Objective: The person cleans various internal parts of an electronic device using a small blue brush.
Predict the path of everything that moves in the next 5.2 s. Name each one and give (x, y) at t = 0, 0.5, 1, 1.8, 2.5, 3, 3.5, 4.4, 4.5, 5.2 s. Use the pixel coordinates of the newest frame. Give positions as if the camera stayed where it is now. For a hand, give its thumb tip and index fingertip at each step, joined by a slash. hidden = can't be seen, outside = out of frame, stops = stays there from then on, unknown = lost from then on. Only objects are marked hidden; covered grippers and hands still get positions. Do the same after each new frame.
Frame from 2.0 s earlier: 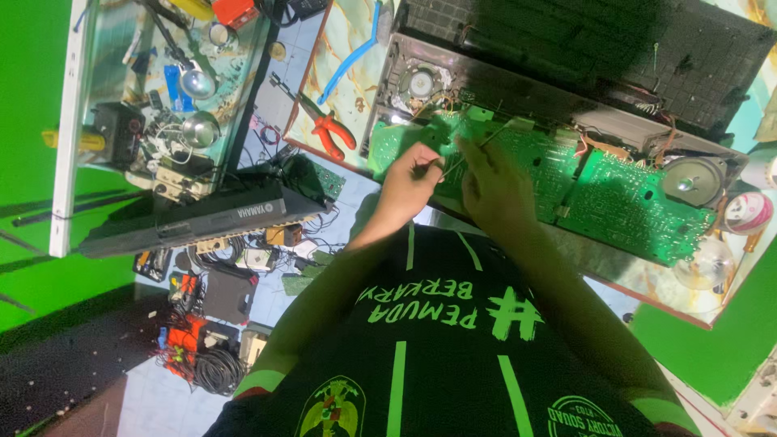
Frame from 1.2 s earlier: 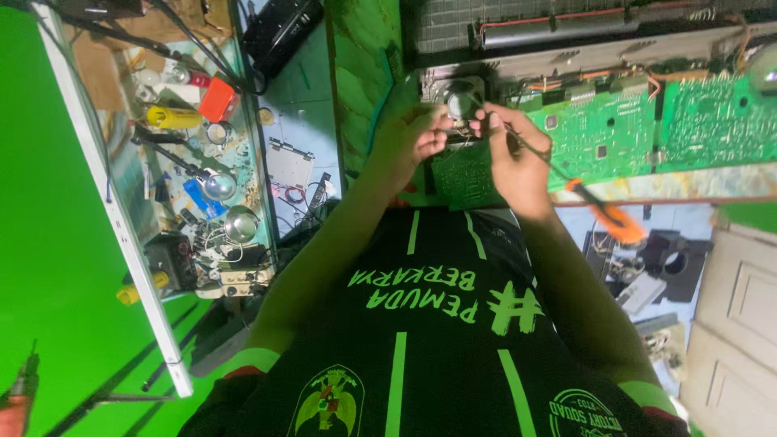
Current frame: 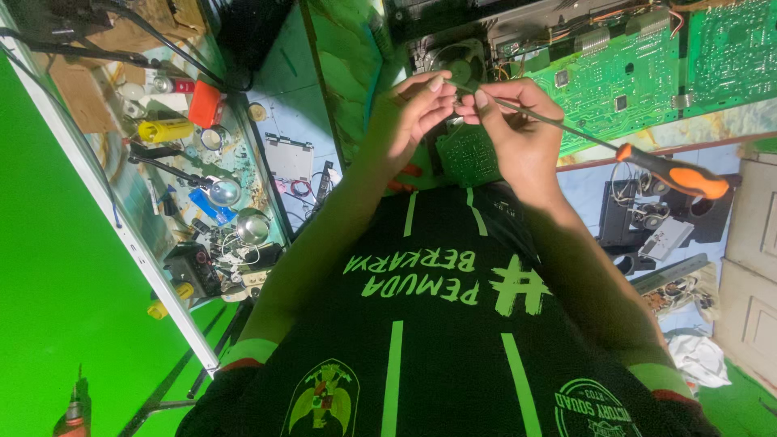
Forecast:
orange and black screwdriver: (628, 153) (628, 131) (627, 131) (604, 131) (542, 144) (536, 149) (532, 147) (492, 139) (481, 146) (450, 165)
left hand: (436, 84)/(447, 75) (435, 84)/(443, 75) (438, 83)/(448, 73) (429, 94)/(421, 78) (436, 128)/(433, 94) (438, 135)/(436, 110) (438, 133)/(436, 109) (446, 142)/(442, 96) (456, 148)/(448, 99) (460, 164)/(463, 123)
right hand: (481, 95)/(479, 90) (485, 89)/(479, 84) (484, 90)/(483, 85) (481, 94)/(481, 89) (462, 115)/(464, 115) (461, 122)/(463, 115) (457, 120)/(462, 113) (458, 126)/(454, 115) (454, 130)/(452, 120) (450, 135)/(443, 122)

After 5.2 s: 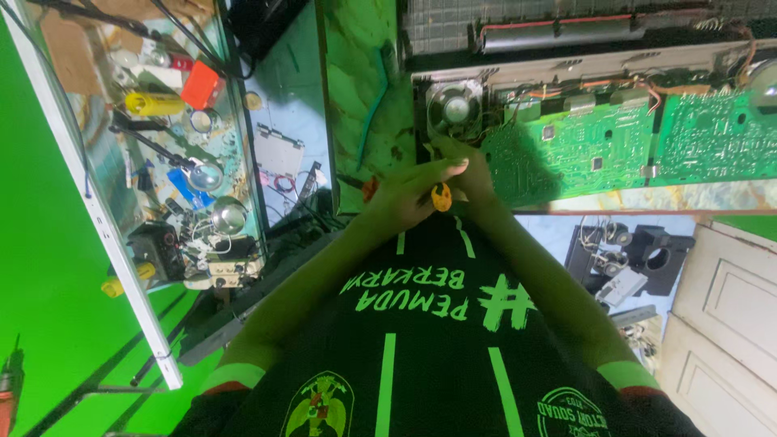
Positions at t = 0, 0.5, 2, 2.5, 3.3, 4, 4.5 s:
orange and black screwdriver: (441, 194) (442, 156) (437, 147) (458, 136) (447, 150) (467, 137) (452, 130)
left hand: (454, 196)/(463, 159) (432, 160)/(438, 139) (432, 158)/(438, 138) (451, 151)/(451, 124) (451, 147)/(457, 139) (463, 148)/(459, 125) (451, 142)/(448, 120)
right hand: (441, 165)/(435, 152) (463, 150)/(457, 121) (445, 150)/(437, 146) (462, 142)/(467, 144) (454, 158)/(444, 144) (453, 139)/(451, 126) (455, 139)/(450, 125)

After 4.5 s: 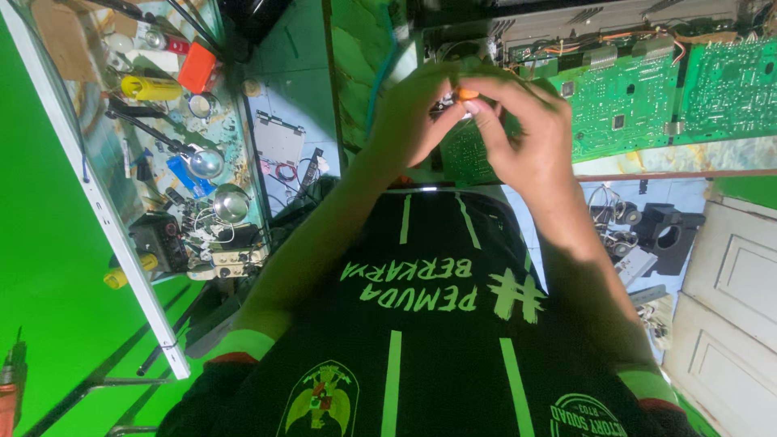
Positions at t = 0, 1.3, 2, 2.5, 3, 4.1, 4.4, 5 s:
orange and black screwdriver: (466, 93) (462, 111) (465, 113) (467, 121) (471, 109) (452, 99) (490, 111) (605, 142)
left hand: (465, 108)/(462, 84) (466, 114)/(472, 93) (462, 118)/(470, 96) (466, 125)/(472, 100) (466, 116)/(470, 93) (469, 125)/(450, 136) (514, 128)/(496, 137) (615, 173)/(592, 169)
right hand: (470, 103)/(464, 86) (464, 121)/(451, 94) (467, 118)/(459, 97) (471, 127)/(465, 102) (468, 123)/(461, 88) (555, 146)/(552, 153) (632, 200)/(634, 186) (718, 261)/(730, 249)

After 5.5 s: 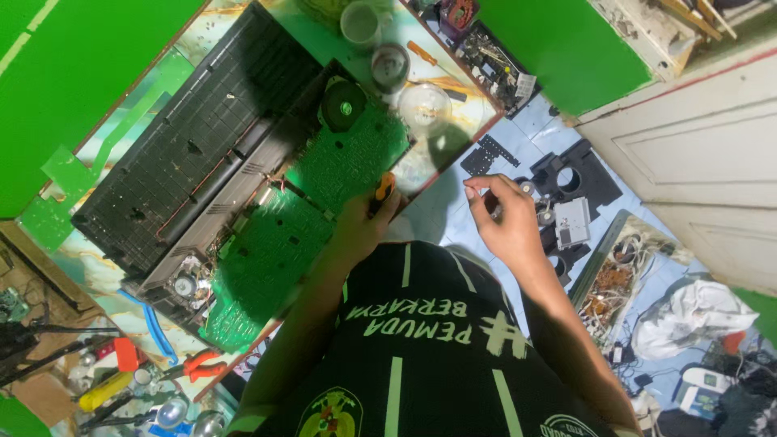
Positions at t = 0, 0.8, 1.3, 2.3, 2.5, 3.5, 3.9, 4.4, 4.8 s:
orange and black screwdriver: (380, 194) (461, 126) (466, 126) (480, 130) (474, 139) (421, 186) (392, 244) (371, 271) (370, 280)
left hand: (397, 196)/(401, 201) (469, 137)/(465, 142) (475, 135)/(466, 121) (469, 126)/(474, 123) (464, 137)/(468, 133) (398, 205)/(403, 203) (353, 291)/(353, 287) (334, 339)/(338, 336) (332, 347)/(338, 338)
right hand: (467, 195)/(468, 186) (479, 111)/(472, 106) (474, 118)/(470, 116) (483, 120)/(466, 110) (479, 125)/(462, 120) (428, 191)/(412, 176) (378, 267)/(379, 269) (352, 322)/(347, 326) (351, 349)/(345, 348)

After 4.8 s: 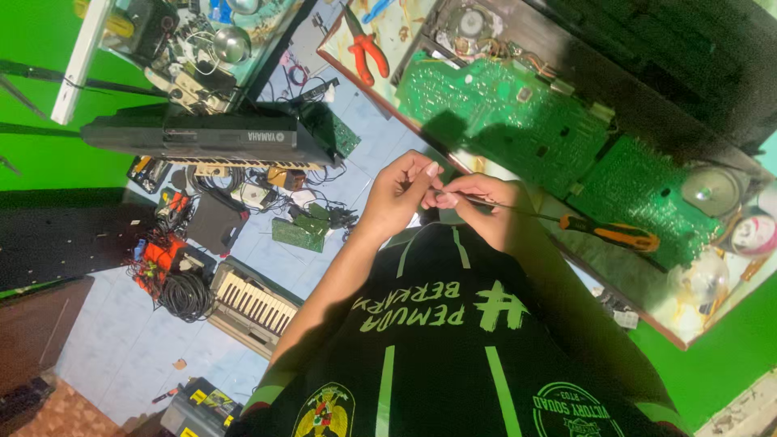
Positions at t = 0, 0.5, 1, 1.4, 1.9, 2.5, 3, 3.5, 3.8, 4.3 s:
orange and black screwdriver: (571, 222) (581, 218) (541, 255) (521, 272) (521, 279) (521, 281) (537, 263) (524, 249) (520, 246) (518, 246)
left hand: (432, 170)/(437, 173) (423, 156)/(423, 159) (412, 116)/(416, 122) (428, 116)/(433, 127) (436, 123)/(443, 127) (434, 122)/(443, 123) (431, 132)/(436, 132) (427, 122)/(434, 121) (430, 119)/(436, 120) (434, 120)/(444, 116)
right hand: (451, 201)/(446, 191) (459, 187)/(457, 182) (457, 169)/(451, 157) (454, 161)/(461, 155) (459, 165)/(463, 163) (461, 166)/(467, 162) (467, 166)/(465, 161) (456, 159)/(465, 158) (466, 167)/(462, 155) (467, 162)/(469, 157)

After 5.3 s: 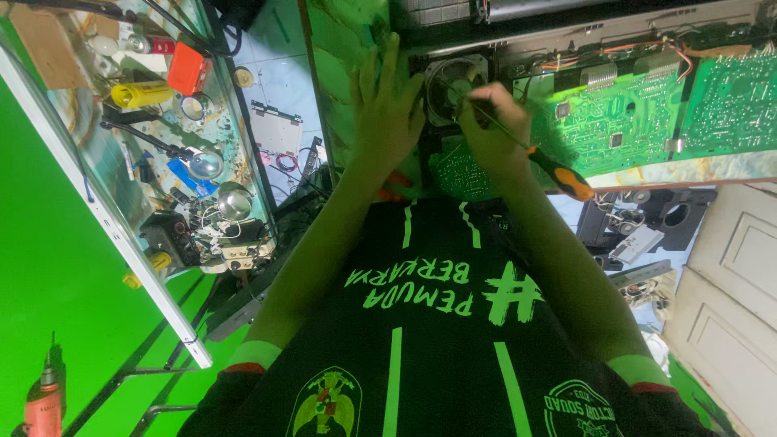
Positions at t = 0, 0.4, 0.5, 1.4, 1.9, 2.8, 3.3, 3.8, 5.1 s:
orange and black screwdriver: (538, 155) (523, 145) (524, 145) (509, 115) (476, 154) (438, 136) (429, 139) (426, 139) hidden
left hand: (420, 101)/(419, 75) (426, 105)/(426, 76) (427, 104)/(429, 74) (410, 101)/(414, 66) (461, 146)/(469, 112) (434, 134)/(439, 81) (442, 139)/(445, 86) (433, 131)/(437, 88) (431, 146)/(433, 95)
right hand: (465, 101)/(468, 99) (455, 98)/(459, 85) (454, 98)/(457, 87) (452, 88)/(452, 82) (442, 107)/(439, 94) (442, 141)/(437, 122) (430, 147)/(424, 120) (434, 134)/(426, 121) (425, 147)/(419, 139)

